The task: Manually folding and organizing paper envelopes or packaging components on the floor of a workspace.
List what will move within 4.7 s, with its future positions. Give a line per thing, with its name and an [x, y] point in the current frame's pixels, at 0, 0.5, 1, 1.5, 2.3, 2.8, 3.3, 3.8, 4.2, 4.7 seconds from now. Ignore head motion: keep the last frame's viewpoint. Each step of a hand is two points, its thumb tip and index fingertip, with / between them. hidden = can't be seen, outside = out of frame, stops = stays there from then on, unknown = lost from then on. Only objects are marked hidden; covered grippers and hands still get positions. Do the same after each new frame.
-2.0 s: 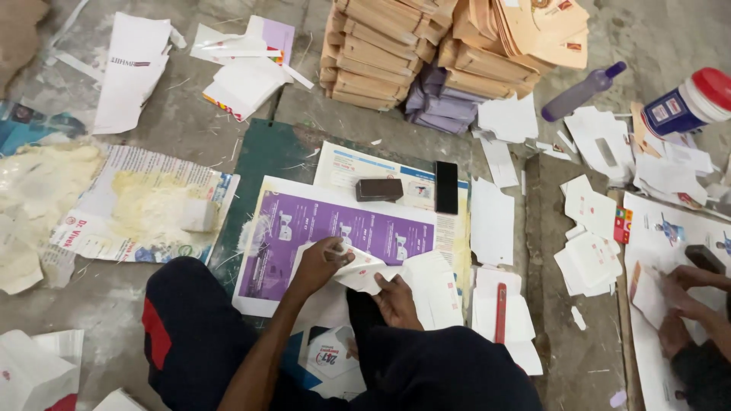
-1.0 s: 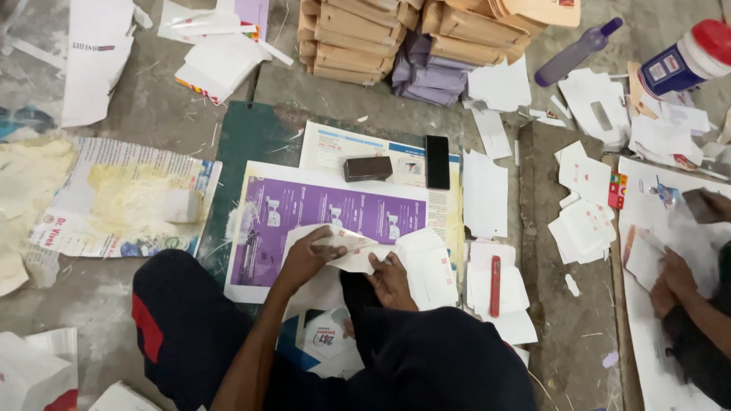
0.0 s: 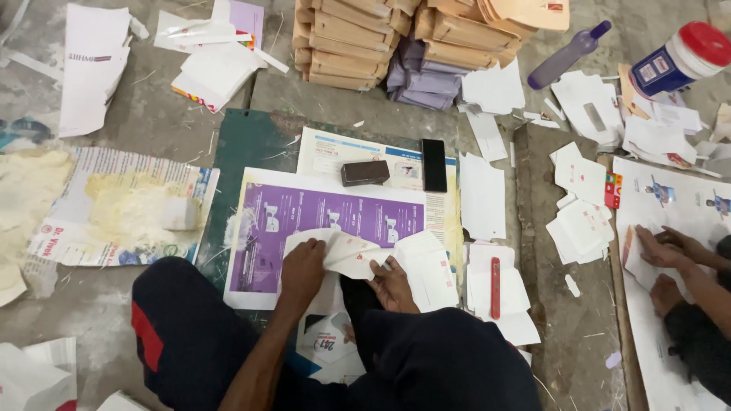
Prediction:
left hand: [329, 259]/[321, 249] [334, 259]/[325, 251] [336, 258]/[327, 245] [340, 259]/[328, 242] [348, 258]/[335, 242] [348, 257]/[336, 242] [341, 257]/[334, 244] [341, 256]/[336, 242] stops

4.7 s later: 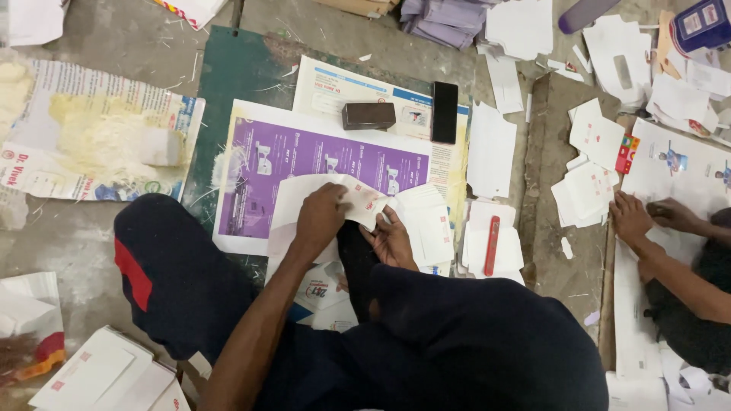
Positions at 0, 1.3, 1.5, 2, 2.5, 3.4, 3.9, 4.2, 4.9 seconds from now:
fanned stack of white envelope blanks: [327, 203] [323, 206] [323, 206] [316, 207] [313, 207] [316, 213] [324, 214] [327, 211] [298, 211]
left hand: [342, 209]/[337, 193] [352, 214]/[340, 190] [350, 209]/[343, 192] [340, 204]/[343, 198] [340, 202]/[337, 191] [345, 235]/[334, 211] [341, 207]/[351, 175] [335, 219]/[353, 169] [381, 237]/[373, 222]
right hand: [379, 217]/[375, 205] [380, 216]/[375, 201] [380, 216]/[374, 200] [374, 191]/[366, 187] [371, 171]/[367, 165] [360, 167]/[366, 169] [417, 231]/[442, 215] [415, 232]/[442, 218] [421, 237]/[425, 215]

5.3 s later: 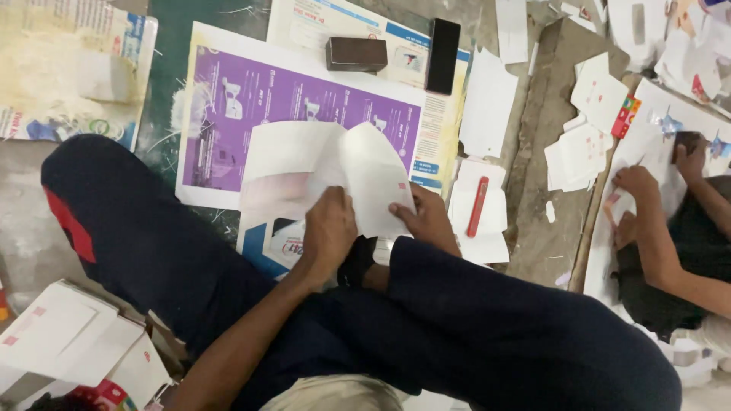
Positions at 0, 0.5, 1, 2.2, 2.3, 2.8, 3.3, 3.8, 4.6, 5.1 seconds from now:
small stack of white envelope blanks: [365, 183] [358, 174] [356, 161] [343, 162] [340, 160] [346, 167] [359, 171] [360, 171] [359, 174] [365, 178]
left hand: [352, 208]/[348, 208] [340, 203]/[329, 216] [337, 142]/[340, 145] [329, 171]/[314, 164] [332, 172]/[316, 164] [336, 175]/[319, 171] [346, 173]/[331, 163] [347, 175]/[336, 158] [349, 172]/[335, 153] [342, 176]/[336, 157]
right hand: [393, 211]/[392, 194] [386, 184]/[382, 164] [393, 168]/[395, 158] [372, 178]/[374, 165] [372, 177]/[375, 166] [375, 185]/[380, 173] [379, 184]/[385, 176] stops

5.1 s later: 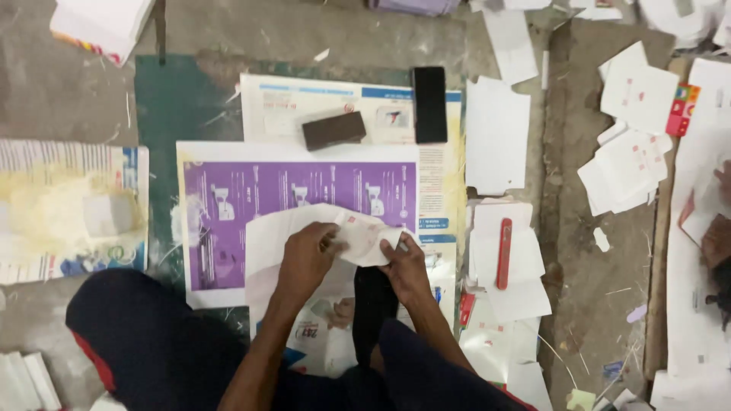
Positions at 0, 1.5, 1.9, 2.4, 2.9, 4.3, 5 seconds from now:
left hand: [336, 245]/[328, 224] [346, 244]/[332, 217] [336, 243]/[328, 223] [344, 242]/[334, 223] [355, 243]/[344, 223] [354, 242]/[346, 222] [348, 246]/[342, 222]

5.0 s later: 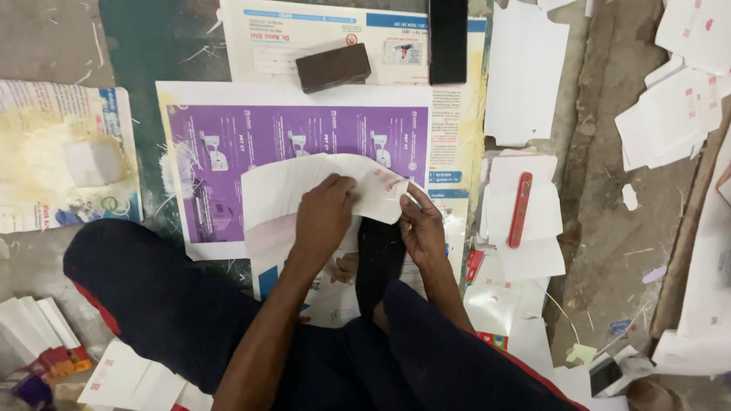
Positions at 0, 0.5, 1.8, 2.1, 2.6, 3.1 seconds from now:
small stack of white envelope blanks: [376, 190] [377, 189] [382, 182] [381, 179] [343, 195] [334, 199]
left hand: [351, 204]/[345, 178] [361, 202]/[352, 182] [383, 201]/[374, 175] [381, 201]/[369, 171] [410, 167]/[411, 171] [288, 211]/[267, 180]
right hand: [403, 198]/[403, 182] [404, 198]/[405, 181] [411, 200]/[407, 181] [419, 188]/[401, 179] [384, 157]/[389, 153] [364, 170]/[380, 168]

